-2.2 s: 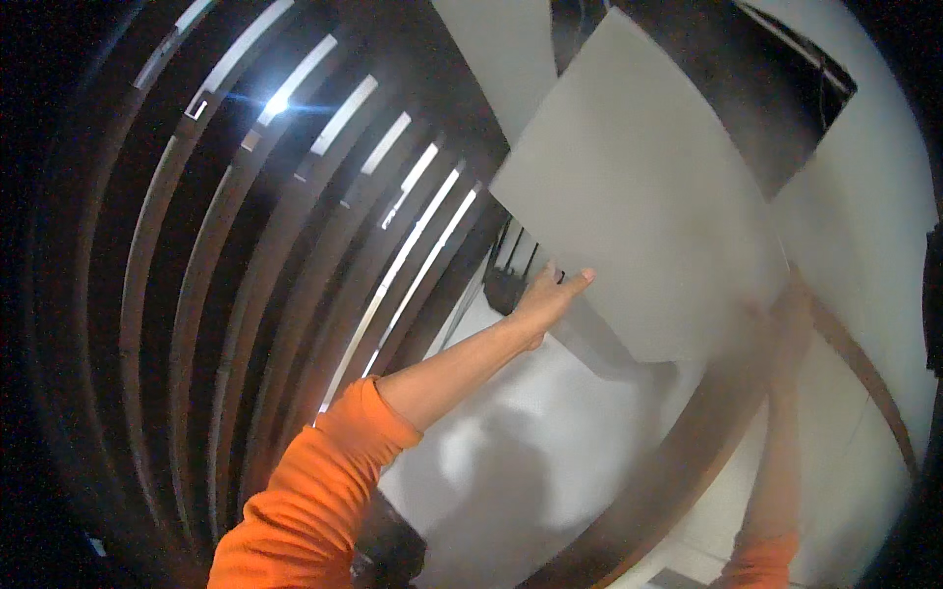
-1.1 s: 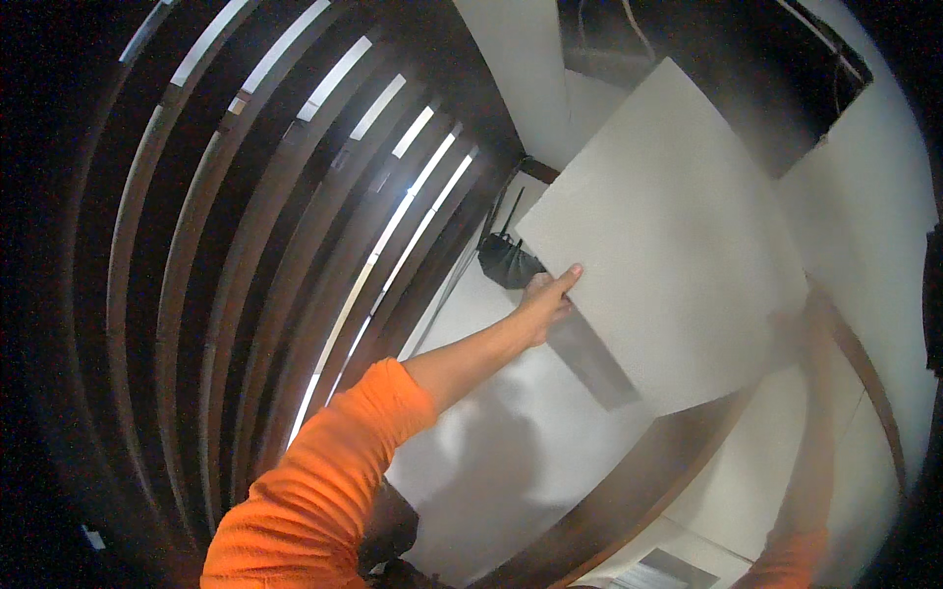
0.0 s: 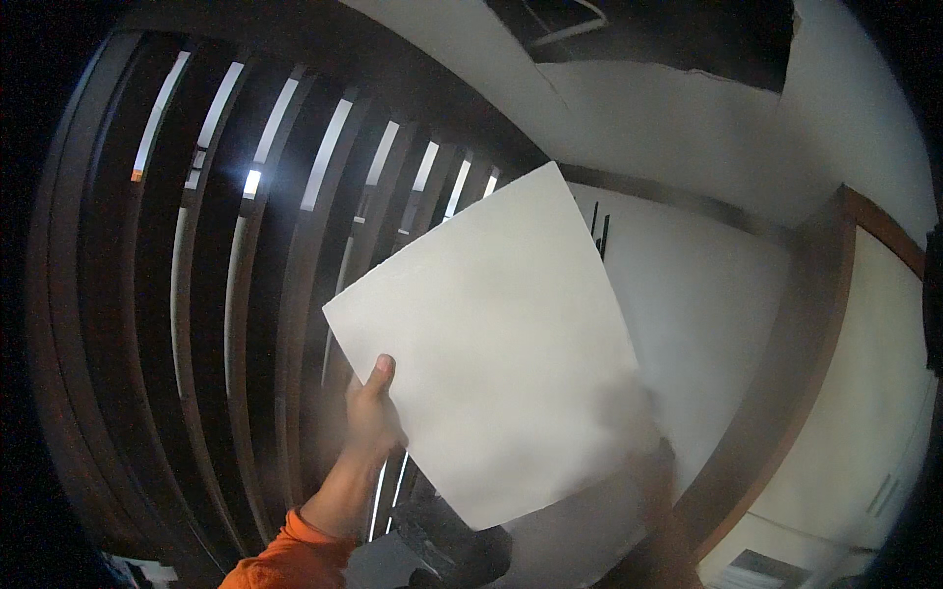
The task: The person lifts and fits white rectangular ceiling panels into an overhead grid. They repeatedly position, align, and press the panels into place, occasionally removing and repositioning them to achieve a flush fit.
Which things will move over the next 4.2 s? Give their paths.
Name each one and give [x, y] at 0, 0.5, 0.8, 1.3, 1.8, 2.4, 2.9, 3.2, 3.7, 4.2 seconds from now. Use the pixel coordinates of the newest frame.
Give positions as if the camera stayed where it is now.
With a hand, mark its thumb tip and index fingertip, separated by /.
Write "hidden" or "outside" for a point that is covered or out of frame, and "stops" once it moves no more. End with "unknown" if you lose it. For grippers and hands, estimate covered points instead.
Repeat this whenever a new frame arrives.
white rectangular ceiling panel: [498, 342] [545, 342] [561, 340] [557, 334] [561, 331] [555, 351] [589, 346] [625, 275] [728, 102] [707, 48]
left hand: [391, 355]/[387, 346] [440, 366]/[435, 356] [456, 373]/[453, 362] [455, 373]/[454, 363] [461, 372]/[463, 362] [458, 379]/[463, 371] [479, 357]/[496, 365] [505, 235]/[535, 233] [700, 62]/[591, 108] outside/[600, 42]
right hand: [633, 459]/[651, 437] [629, 464]/[636, 456] [637, 468]/[641, 455] [636, 465]/[637, 462] [637, 467]/[642, 461] [627, 476]/[638, 472] [661, 478]/[679, 479] [727, 380]/[761, 371] [837, 248]/[858, 243] [843, 151]/[871, 148]

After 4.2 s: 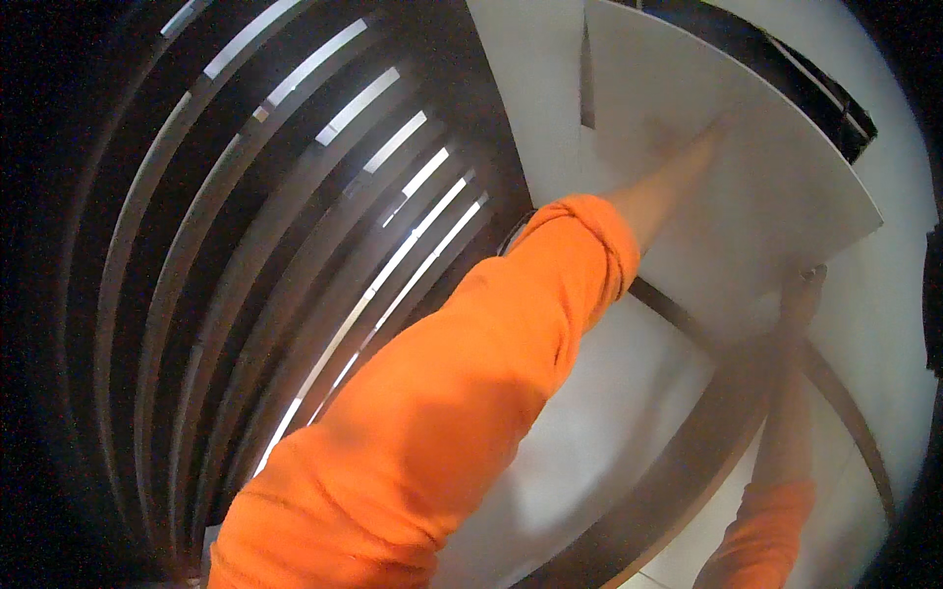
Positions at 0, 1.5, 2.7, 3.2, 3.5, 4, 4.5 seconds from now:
white rectangular ceiling panel: [722, 162] [745, 159] [704, 324] [630, 275] [624, 238] [728, 158] [661, 225]
left hand: [727, 117]/[646, 125] [721, 38]/[696, 42] [755, 394]/[727, 295] [609, 259]/[616, 226] [583, 214]/[591, 185] [663, 109]/[668, 80] [553, 277]/[611, 273]
right hand: [791, 255]/[813, 256] [795, 201]/[808, 209] [499, 423]/[524, 410] [534, 356]/[601, 322] [684, 279]/[750, 256] [799, 234]/[816, 226] [795, 255]/[779, 240]

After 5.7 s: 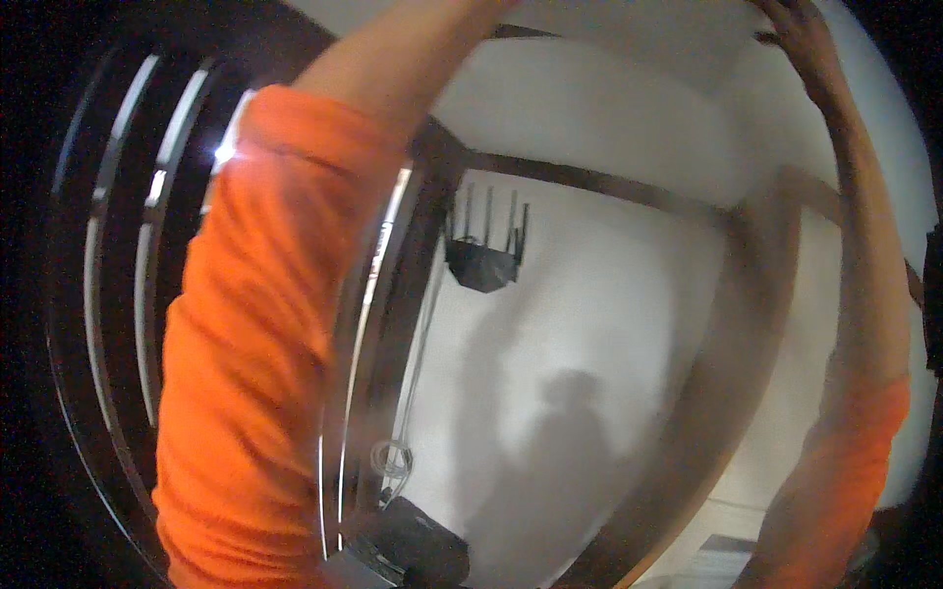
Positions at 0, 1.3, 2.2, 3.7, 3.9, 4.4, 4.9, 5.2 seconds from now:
white rectangular ceiling panel: [648, 22] outside outside outside outside outside outside [620, 7]
right hand: outside outside outside [721, 14]/outside [715, 17]/outside outside [725, 4]/outside [722, 17]/outside

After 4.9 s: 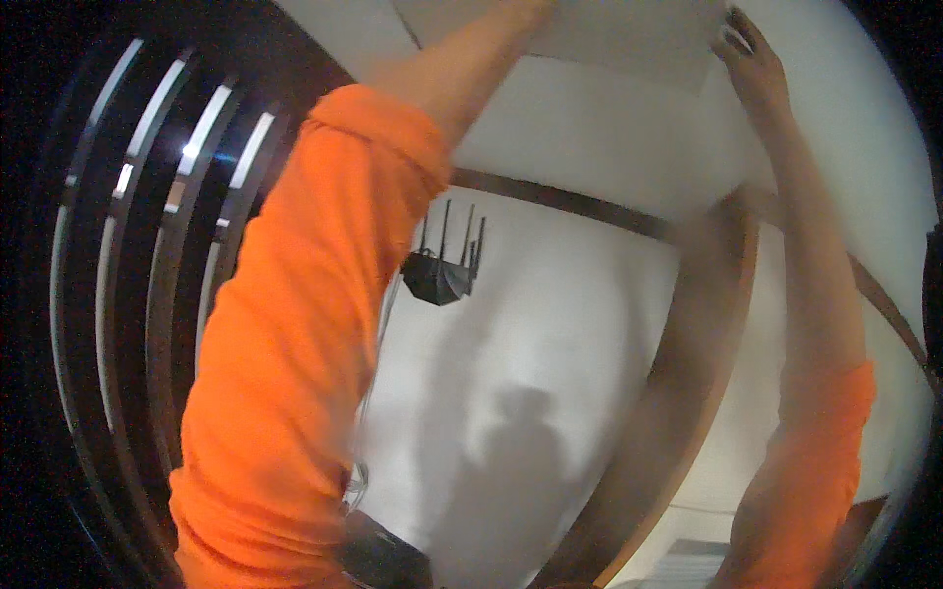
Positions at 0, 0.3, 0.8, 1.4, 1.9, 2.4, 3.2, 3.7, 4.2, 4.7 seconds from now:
white rectangular ceiling panel: [604, 27] [602, 38] outside outside outside outside outside outside outside outside
right hand: [709, 43]/[726, 12] [704, 56]/[724, 28] [659, 50]/[696, 21] [671, 61]/[707, 28] [677, 55]/[714, 32] [700, 66]/[727, 46] [676, 79]/[708, 48] [675, 53]/[712, 24] [678, 20]/outside [687, 32]/outside

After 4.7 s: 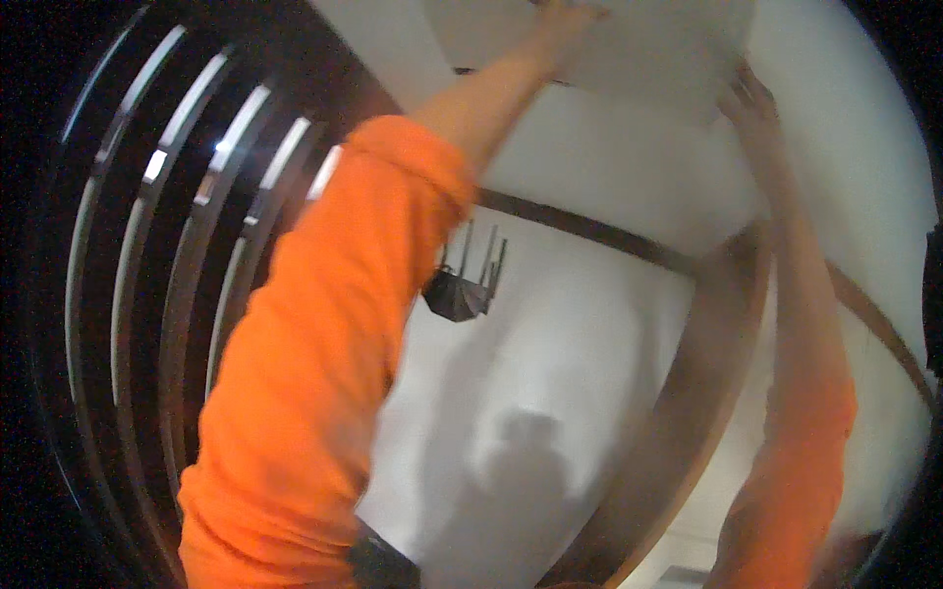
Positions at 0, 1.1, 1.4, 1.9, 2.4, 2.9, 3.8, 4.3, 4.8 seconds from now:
white rectangular ceiling panel: [619, 37] outside outside [605, 18] outside outside outside stops
left hand: [601, 10]/outside [603, 24]/outside [595, 8]/outside [581, 8]/outside [583, 23]/outside [593, 15]/outside [592, 10]/outside [594, 4]/outside [600, 20]/outside
right hand: [711, 94]/[733, 59] [712, 83]/[737, 46] [704, 84]/[730, 48] [705, 67]/[734, 36] [694, 73]/[722, 37] [698, 78]/[728, 43] [706, 79]/[730, 38] [700, 81]/[727, 40] [698, 90]/[722, 51]

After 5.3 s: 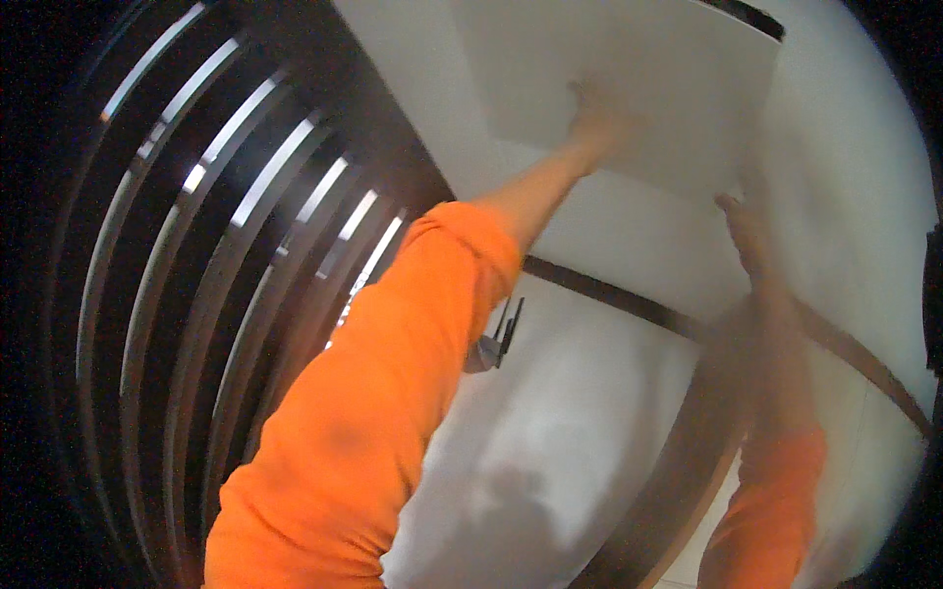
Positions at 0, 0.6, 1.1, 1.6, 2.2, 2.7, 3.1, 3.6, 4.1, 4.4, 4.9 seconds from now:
white rectangular ceiling panel: [626, 81] [630, 81] [630, 94] [649, 85] [645, 85] [637, 75] [642, 98] [645, 150] [648, 160] [638, 111] [638, 91]
left hand: [649, 134]/[596, 71] [639, 86]/[573, 50] [627, 74]/[568, 42] [644, 113]/[591, 52] [662, 125]/[603, 64] [645, 116]/[588, 64] [631, 104]/[597, 60] [615, 88]/[613, 66] [618, 87]/[611, 76] [622, 106]/[610, 76] [634, 101]/[613, 67]
right hand: [725, 197]/[754, 153] [737, 157]/[759, 107] [745, 154]/[761, 109] [757, 175]/[773, 129] [763, 193]/[780, 144] [739, 189]/[762, 140] [742, 179]/[764, 134] [742, 167]/[768, 130] [738, 179]/[764, 139] [738, 176]/[762, 134] [743, 174]/[764, 131]

